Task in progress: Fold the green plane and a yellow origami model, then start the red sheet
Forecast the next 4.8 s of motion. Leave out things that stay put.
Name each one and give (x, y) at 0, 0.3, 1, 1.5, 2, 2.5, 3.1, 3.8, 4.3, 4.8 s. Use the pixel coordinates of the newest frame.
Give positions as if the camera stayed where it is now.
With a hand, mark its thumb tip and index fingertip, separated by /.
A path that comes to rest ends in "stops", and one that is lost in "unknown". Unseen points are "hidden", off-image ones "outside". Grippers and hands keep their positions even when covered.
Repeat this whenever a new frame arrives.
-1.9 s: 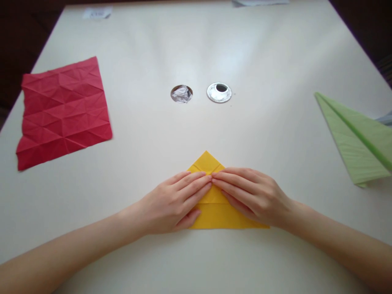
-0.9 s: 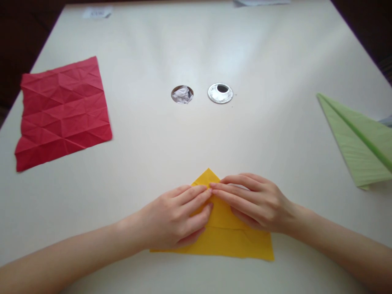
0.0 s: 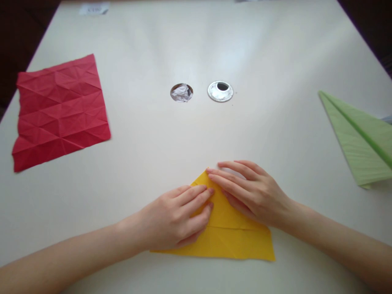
yellow origami paper: (213, 222) (212, 222) (212, 221) (213, 222) (212, 221) (212, 220) (213, 220) (214, 219) (214, 219) (201, 180)
right hand: (225, 187)/(211, 178) (225, 185)/(211, 172) (220, 187)/(209, 170) (224, 192)/(210, 173) (217, 187)/(213, 157) (219, 196)/(216, 156) (237, 197)/(220, 158) (250, 206)/(224, 169) (256, 206)/(230, 176) (232, 209)/(214, 187)

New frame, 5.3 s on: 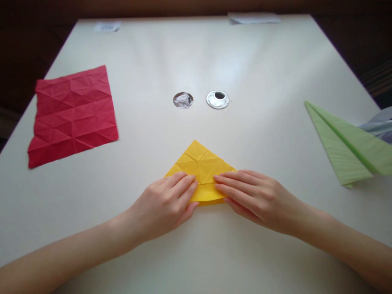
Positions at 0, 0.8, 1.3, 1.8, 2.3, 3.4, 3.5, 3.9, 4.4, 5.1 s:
yellow origami paper: (202, 177) (204, 181) (203, 177) (202, 175) (202, 163) stops
left hand: (195, 201)/(199, 186) (183, 176)/(185, 178) (183, 174)/(197, 164) (186, 181)/(197, 172) (203, 204)/(207, 176) (178, 203)/(171, 170) stops
right hand: (228, 197)/(216, 191) (234, 175)/(223, 172) (232, 173)/(220, 166) (223, 193)/(208, 185) (217, 204)/(206, 174) (232, 220)/(214, 178) (239, 220)/(220, 179) (252, 216)/(241, 185) (245, 215)/(230, 183) (251, 213)/(236, 182)

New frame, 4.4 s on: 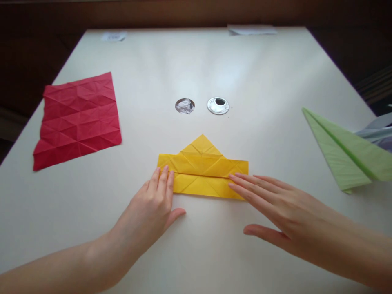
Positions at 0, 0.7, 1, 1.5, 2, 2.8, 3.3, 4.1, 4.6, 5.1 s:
yellow origami paper: (203, 170) (202, 170) (202, 170) (194, 172) (196, 174) (214, 204) (218, 207) (215, 213) (219, 188) (209, 197)
left hand: (179, 208)/(172, 175) (178, 208)/(172, 174) (178, 206)/(172, 174) (187, 195)/(186, 167) (192, 200)/(205, 186) (203, 212)/(216, 225) (209, 220)/(229, 225) (204, 221)/(215, 207) (179, 190)/(184, 192) (182, 188)/(195, 183)
right hand: (245, 220)/(231, 187) (251, 218)/(237, 187) (257, 203)/(245, 173) (237, 178)/(229, 167) (233, 204)/(221, 188) (238, 211)/(233, 215) (238, 221)/(237, 232) (262, 237)/(251, 247) (263, 175)/(261, 165) (234, 179)/(223, 162)

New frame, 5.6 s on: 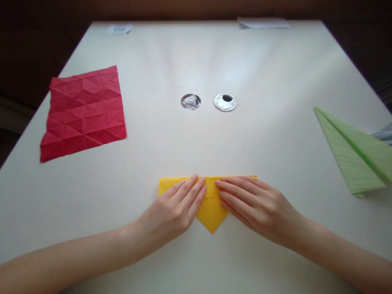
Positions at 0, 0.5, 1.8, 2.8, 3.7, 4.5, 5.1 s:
yellow origami paper: (210, 198) (208, 199) (210, 204) (199, 217) (218, 236) (221, 218) (228, 240)
left hand: (197, 204)/(207, 189) (193, 203)/(199, 186) (182, 206)/(188, 200) (217, 195)/(219, 190) (223, 198)/(226, 206) (210, 187)/(218, 207) (228, 198)/(231, 200)
right hand: (229, 200)/(220, 197) (223, 203)/(210, 194) (254, 201)/(241, 191) (229, 195)/(235, 194) (254, 189)/(271, 185) (255, 189)/(257, 185) (238, 206)/(244, 204)

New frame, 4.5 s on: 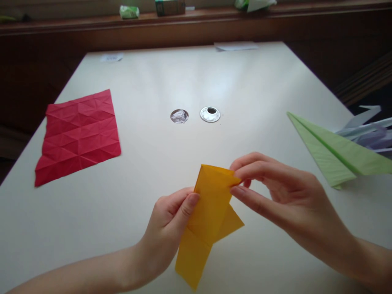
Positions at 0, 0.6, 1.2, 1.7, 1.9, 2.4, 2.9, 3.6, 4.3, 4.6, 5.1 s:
yellow origami paper: (207, 220) (213, 240) (213, 239) (216, 241) (216, 242) (216, 242) (218, 240) (214, 239) (208, 242) (208, 242) (211, 238)
left hand: (197, 193)/(207, 212) (211, 201)/(216, 204) (208, 201)/(218, 196) (209, 200)/(221, 194) (209, 202)/(222, 196) (209, 202)/(223, 193) (211, 199)/(224, 191) (207, 197)/(215, 186) (205, 198)/(211, 198) (204, 198)/(208, 197) (207, 197)/(206, 194)
right hand: (230, 191)/(232, 187) (219, 207)/(225, 205) (218, 203)/(222, 198) (220, 200)/(222, 198) (220, 200)/(221, 199) (219, 201)/(221, 197) (220, 201)/(222, 196) (219, 201)/(223, 197) (220, 202)/(224, 203) (218, 204)/(223, 203) (221, 191)/(227, 198)

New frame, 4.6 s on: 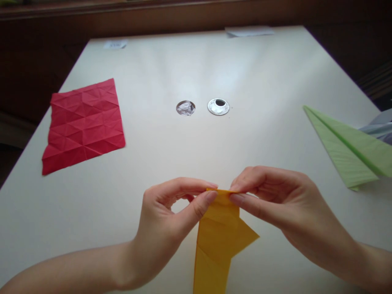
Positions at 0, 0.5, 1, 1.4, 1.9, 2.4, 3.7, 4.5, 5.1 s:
yellow origami paper: (218, 241) (221, 237) (219, 239) (214, 243) (217, 244) (217, 238) (228, 157) (204, 237) (208, 234)
left hand: (214, 195)/(218, 193) (218, 193)/(216, 190) (215, 190)/(211, 200) (228, 204)/(231, 208) (228, 201)/(228, 216) (230, 204)/(233, 218) (177, 141)/(187, 141) (218, 188)/(218, 203) (214, 186)/(222, 184)
right hand: (230, 201)/(235, 200) (233, 188)/(238, 195) (229, 190)/(232, 194) (228, 191)/(235, 199) (228, 191)/(238, 195) (232, 185)/(241, 191) (300, 137)/(270, 128) (220, 199)/(227, 208) (222, 201)/(225, 207)

